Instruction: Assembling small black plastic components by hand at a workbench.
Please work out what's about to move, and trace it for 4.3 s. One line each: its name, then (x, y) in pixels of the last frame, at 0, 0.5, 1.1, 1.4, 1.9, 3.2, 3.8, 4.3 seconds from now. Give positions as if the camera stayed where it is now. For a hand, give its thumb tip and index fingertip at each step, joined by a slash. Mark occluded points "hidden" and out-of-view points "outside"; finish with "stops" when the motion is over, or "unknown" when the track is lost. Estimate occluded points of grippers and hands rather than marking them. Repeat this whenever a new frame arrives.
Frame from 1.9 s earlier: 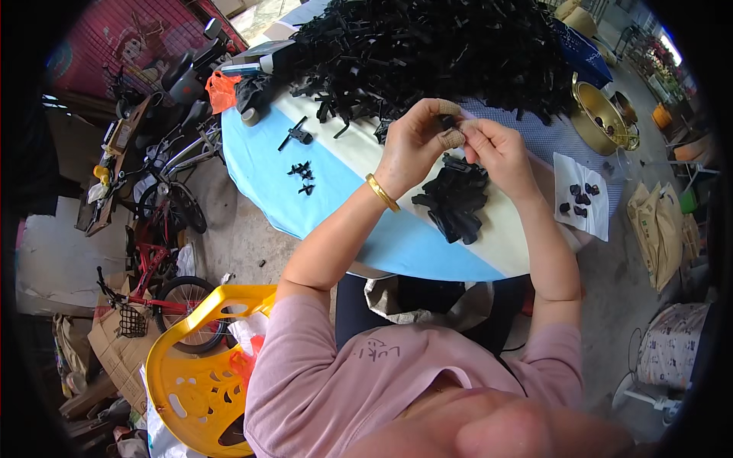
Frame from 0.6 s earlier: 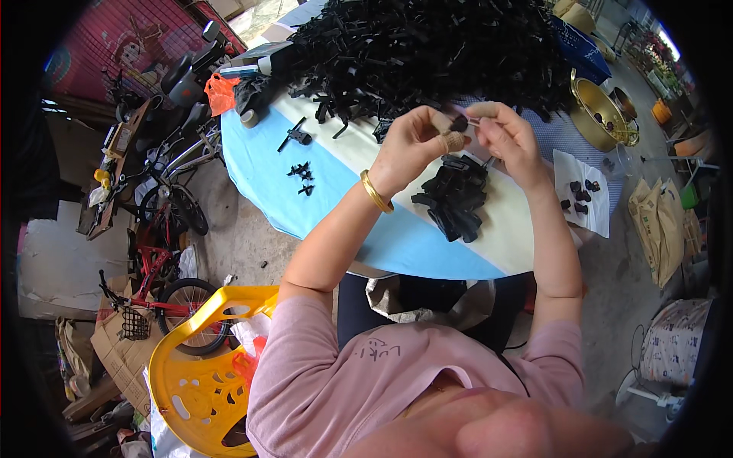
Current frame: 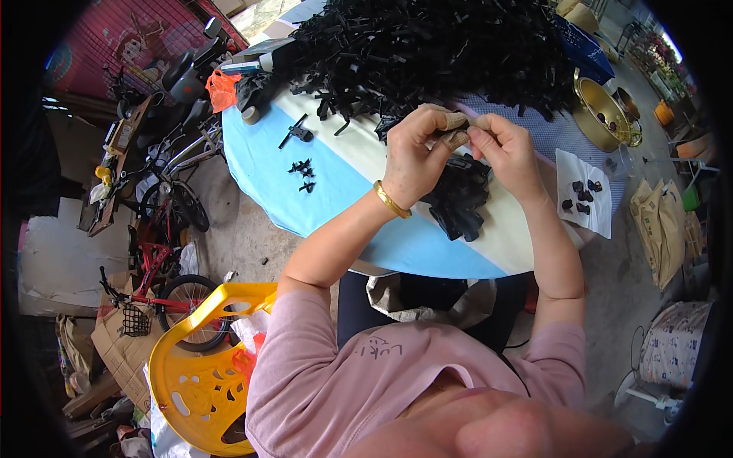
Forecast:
thin metal hand tool: (467, 131) (483, 115) (480, 139) (483, 140) (481, 131) (482, 132) (489, 137) (469, 131)
small black plastic component: hidden (409, 120) (450, 130) (455, 134) (459, 130) (468, 135) (476, 151) (461, 123)
left hand: (459, 137)/(456, 121) (415, 126)/(407, 107) (443, 131)/(448, 116) (454, 125)/(458, 110) (476, 154)/(468, 100) (472, 154)/(474, 100) (470, 158)/(469, 151) (464, 138)/(456, 114)
right hand: (470, 132)/(469, 138) (490, 113)/(485, 116) (466, 142)/(464, 129) (465, 144)/(468, 138) (468, 140)/(469, 132) (466, 137)/(467, 127) (484, 144)/(476, 135) (478, 130)/(472, 131)

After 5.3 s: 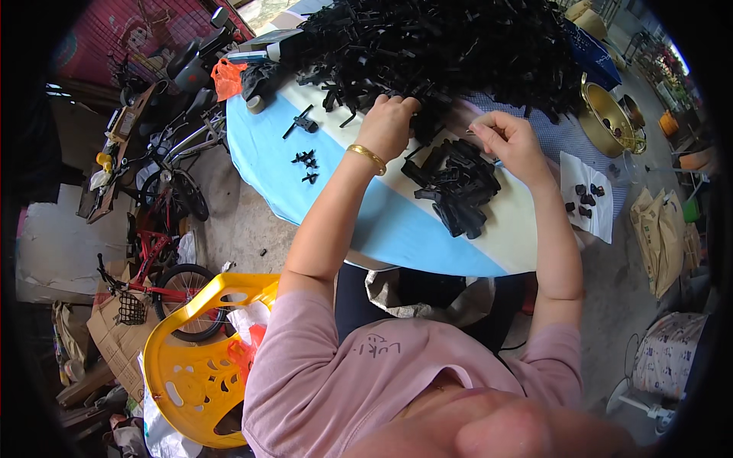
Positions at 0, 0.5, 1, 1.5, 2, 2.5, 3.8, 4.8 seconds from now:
thin metal hand tool: (473, 131) (464, 136) (481, 118) (472, 126) (486, 123) (489, 130) (493, 111) (482, 128)
small black plastic component: (417, 117) (451, 104) (463, 112) (461, 120) (443, 102) (470, 127) hidden hidden
left hand: (409, 127)/(413, 109) (455, 116)/(448, 89) (465, 130)/(458, 99) (467, 134)/(464, 115) (442, 99)/(449, 83) (473, 143)/(480, 108) (457, 143)/(458, 117) (475, 149)/(472, 99)
right hand: (475, 128)/(474, 133) (465, 141)/(469, 128) (484, 123)/(481, 125) (477, 125)/(473, 133) (479, 130)/(481, 118) (473, 138)/(480, 121) (501, 111)/(493, 116) (469, 135)/(473, 128)

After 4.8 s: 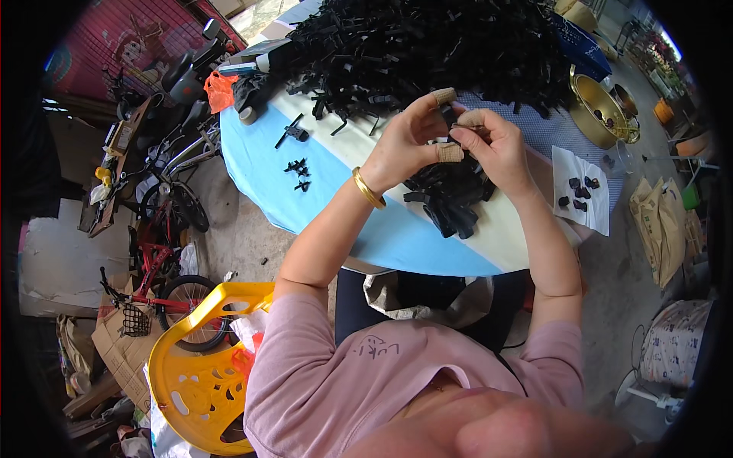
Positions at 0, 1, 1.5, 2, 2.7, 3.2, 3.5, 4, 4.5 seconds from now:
thin metal hand tool: (467, 127) (457, 130) (463, 119) (458, 121) (494, 104) (484, 127) (467, 117) (460, 127) (495, 112)
small black plastic component: (450, 119) (438, 128) (441, 112) (438, 119) (476, 120) (465, 143) (453, 115) (451, 122) (462, 154)
left hand: (460, 148)/(455, 98) (451, 137)/(448, 118) (450, 124)/(444, 97) (439, 126)/(444, 111) (454, 138)/(441, 89) (451, 149)/(462, 140) (453, 132)/(450, 126) (450, 135)/(450, 113) (467, 169)/(469, 146)
right hand: (455, 134)/(458, 127) (460, 131)/(452, 135) (471, 120)/(459, 121) (466, 125)/(458, 122) (489, 111)/(484, 106) (479, 134)/(469, 124) (474, 121)/(467, 117) (466, 128)/(464, 134) (496, 109)/(492, 116)

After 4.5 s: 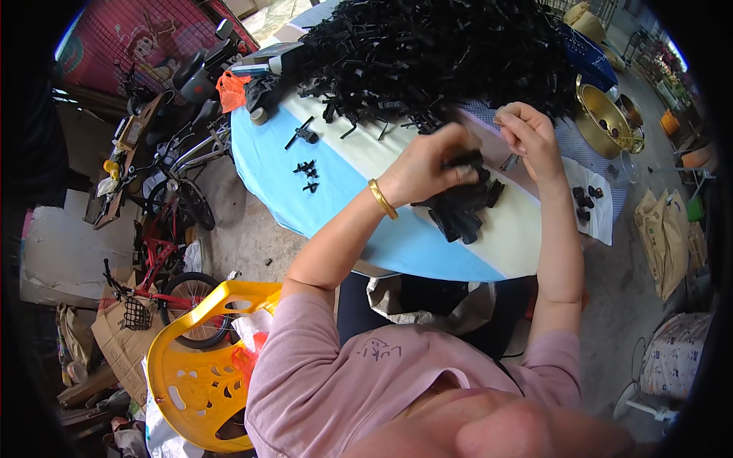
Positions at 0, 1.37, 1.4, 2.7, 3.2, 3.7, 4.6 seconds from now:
thin metal hand tool: (500, 120) (478, 123) (477, 123) (486, 126) (467, 127) (462, 130) (483, 132)
small black plastic component: hidden (439, 113) (439, 112) (459, 125) (455, 123) (454, 125) (450, 127)
left hand: (471, 175)/(474, 153) (426, 101)/(427, 88) (426, 102)/(429, 87) (458, 139)/(455, 102) (449, 140)/(450, 106) (455, 138)/(455, 117) (440, 119)/(453, 101)
right hand: (501, 117)/(497, 124) (466, 130)/(471, 108) (466, 132)/(469, 110) (471, 129)/(474, 123) (468, 130)/(465, 133) (468, 131)/(464, 139) (470, 136)/(473, 125)

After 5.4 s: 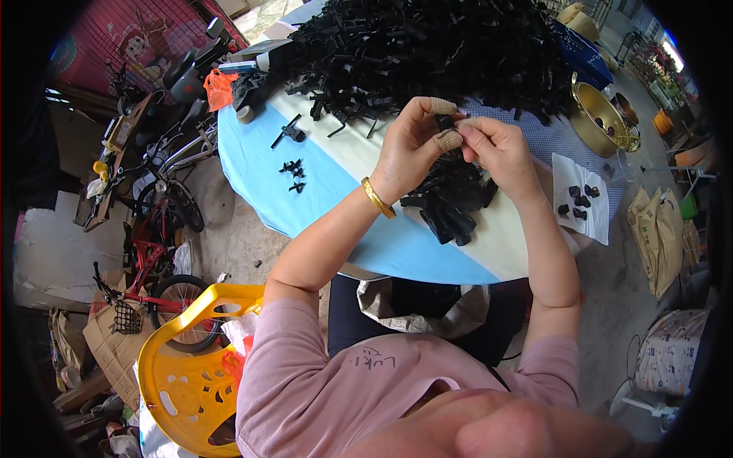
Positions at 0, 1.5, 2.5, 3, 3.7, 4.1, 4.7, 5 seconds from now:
thin metal hand tool: (457, 129) (478, 106) (460, 124) (481, 115) (467, 126) (459, 128) (461, 132) (498, 114)
small black plastic component: hidden (461, 118) (453, 116) (434, 104) (455, 125) (446, 120) (447, 129) (479, 135)
left hand: (457, 135)/(452, 111) (445, 117)/(443, 113) (452, 128)/(451, 111) (433, 100)/(436, 78) (468, 143)/(466, 113) (460, 135)/(456, 106) (457, 137)/(456, 117) (463, 147)/(465, 109)
right hand: (464, 129)/(453, 129) (476, 114)/(467, 103) (465, 125)/(460, 128) (471, 129)/(472, 117) (466, 126)/(469, 120) (465, 128)/(455, 124) (464, 132)/(453, 133) (487, 118)/(486, 110)

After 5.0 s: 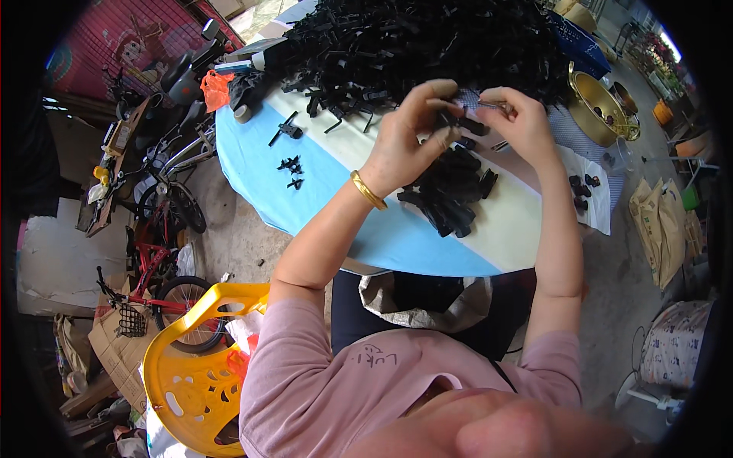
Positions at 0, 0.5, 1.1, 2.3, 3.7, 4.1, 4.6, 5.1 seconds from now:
thin metal hand tool: (490, 104) (476, 110) (461, 113) (480, 116) (489, 106) (444, 125) (462, 107) (443, 133)
small black plastic component: hidden (451, 108) (430, 104) (437, 112) hidden hidden hidden hidden
small black plastic component: hidden hidden hidden hidden hidden (421, 121) (436, 104) (428, 134)
left hand: (456, 139)/(456, 101) (433, 108)/(439, 99) (436, 118)/(436, 91) (426, 104)/(440, 90) (448, 164)/(457, 133) (416, 128)/(416, 116) (412, 94)/(415, 82) (423, 132)/(442, 118)
right hand: (479, 109)/(478, 101) (474, 119)/(469, 100) (464, 115)/(457, 109) (463, 123)/(466, 110) (478, 106)/(478, 100) (435, 133)/(443, 122) (462, 113)/(462, 93) (451, 134)/(440, 113)

